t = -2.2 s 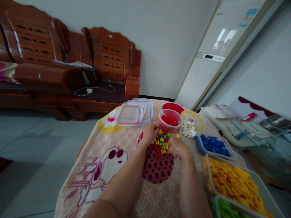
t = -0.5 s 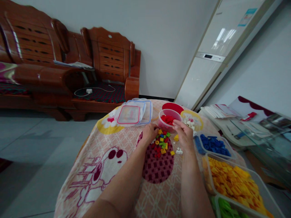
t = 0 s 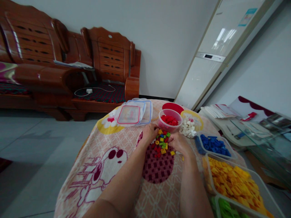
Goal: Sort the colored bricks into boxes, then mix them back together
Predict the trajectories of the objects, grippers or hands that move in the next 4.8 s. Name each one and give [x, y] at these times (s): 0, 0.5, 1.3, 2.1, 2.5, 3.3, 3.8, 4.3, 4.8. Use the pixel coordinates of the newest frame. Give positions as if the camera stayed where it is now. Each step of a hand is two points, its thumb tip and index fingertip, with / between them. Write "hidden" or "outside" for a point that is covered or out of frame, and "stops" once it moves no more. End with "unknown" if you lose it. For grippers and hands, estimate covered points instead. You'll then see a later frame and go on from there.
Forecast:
right hand: [171, 144]/[168, 145] [170, 142]/[169, 142] [164, 137]/[163, 138] unknown

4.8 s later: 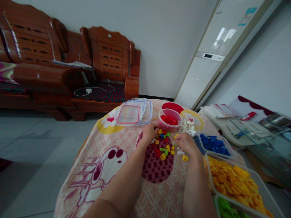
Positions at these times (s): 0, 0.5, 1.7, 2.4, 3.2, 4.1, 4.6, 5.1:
right hand: [175, 142]/[175, 144] [169, 140]/[166, 140] [177, 126]/[176, 124] [176, 126]/[174, 126] [169, 141]/[166, 141] [177, 125]/[179, 124] [171, 130]/[170, 130] [166, 140]/[167, 141]

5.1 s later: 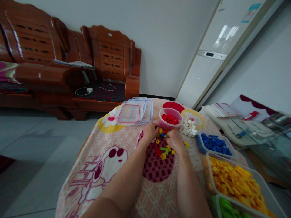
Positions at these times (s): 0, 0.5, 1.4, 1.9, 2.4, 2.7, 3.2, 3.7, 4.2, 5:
left hand: [158, 128]/[159, 128] [158, 128]/[159, 128] [168, 128]/[164, 134] [164, 127]/[162, 132] [163, 125]/[161, 130] [162, 125]/[161, 130] [165, 127]/[163, 131] [170, 129]/[166, 134] stops
right hand: [166, 139]/[167, 141] [167, 139]/[167, 141] [168, 130]/[168, 134] [169, 133]/[167, 136] [171, 138]/[169, 141] [164, 142]/[164, 143] [166, 135]/[165, 136] [168, 132]/[166, 132] [168, 131]/[167, 134] [167, 131]/[168, 135]

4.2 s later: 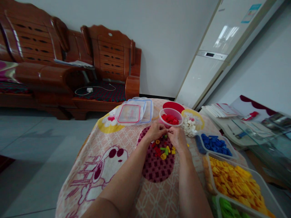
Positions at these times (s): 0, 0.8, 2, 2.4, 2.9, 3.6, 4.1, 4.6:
left hand: [171, 130]/[165, 135] [170, 129]/[165, 134] [166, 128]/[164, 130] [167, 127]/[165, 131] [170, 125]/[165, 132] [158, 121]/[160, 121] [161, 129]/[161, 130] [163, 130]/[163, 133]
right hand: [168, 131]/[167, 134] [167, 131]/[168, 135] [177, 124]/[179, 121] [173, 126]/[171, 125] [167, 129]/[165, 128] [177, 124]/[178, 120] [173, 129]/[170, 128] [171, 135]/[168, 138]

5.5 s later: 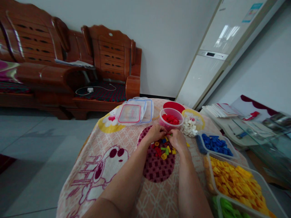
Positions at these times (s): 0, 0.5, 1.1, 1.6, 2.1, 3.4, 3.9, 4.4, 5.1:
left hand: [164, 133]/[168, 134] [164, 133]/[167, 134] [164, 133]/[168, 133] [165, 132]/[167, 133] [163, 131]/[166, 133] [161, 128]/[163, 131] stops
right hand: [168, 135]/[168, 135] [168, 134]/[168, 138] [168, 136]/[168, 139] [178, 124]/[180, 123] [169, 131]/[168, 132] [166, 142]/[167, 141] [169, 134]/[168, 135] [178, 124]/[180, 122] [163, 140]/[160, 139]

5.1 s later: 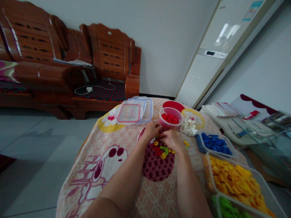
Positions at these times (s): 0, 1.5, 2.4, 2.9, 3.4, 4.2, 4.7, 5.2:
right hand: [162, 139]/[159, 139] [162, 145]/[159, 143] [176, 124]/[178, 123] [167, 128]/[166, 129] [158, 141]/[156, 143] [158, 141]/[158, 141] [164, 133]/[165, 135] [176, 123]/[177, 122]

